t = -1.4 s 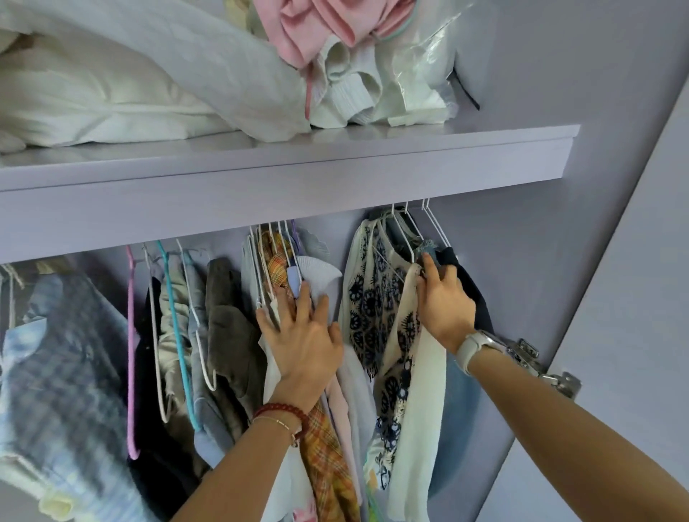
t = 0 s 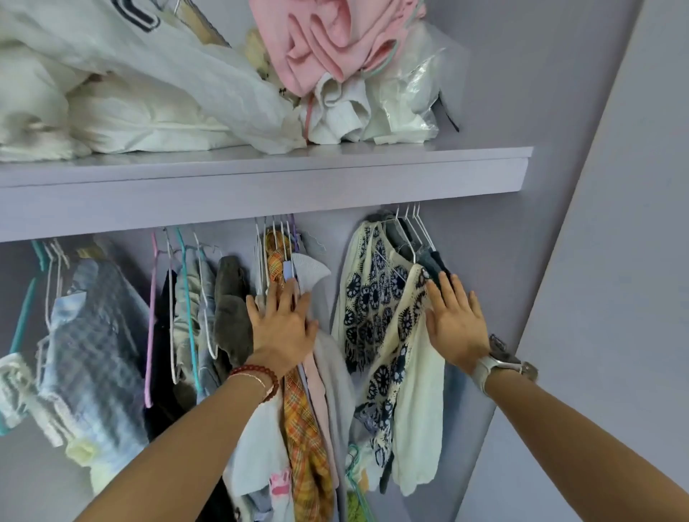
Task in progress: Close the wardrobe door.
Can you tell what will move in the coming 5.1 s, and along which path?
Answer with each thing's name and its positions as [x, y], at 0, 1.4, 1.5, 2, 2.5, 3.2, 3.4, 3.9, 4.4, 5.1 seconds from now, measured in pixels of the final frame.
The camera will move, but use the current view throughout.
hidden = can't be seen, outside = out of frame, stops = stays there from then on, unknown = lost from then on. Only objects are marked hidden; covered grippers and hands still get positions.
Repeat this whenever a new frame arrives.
pale wood-grain wardrobe door without a handle: [608, 291] outside outside outside [541, 131] [353, 173] stops

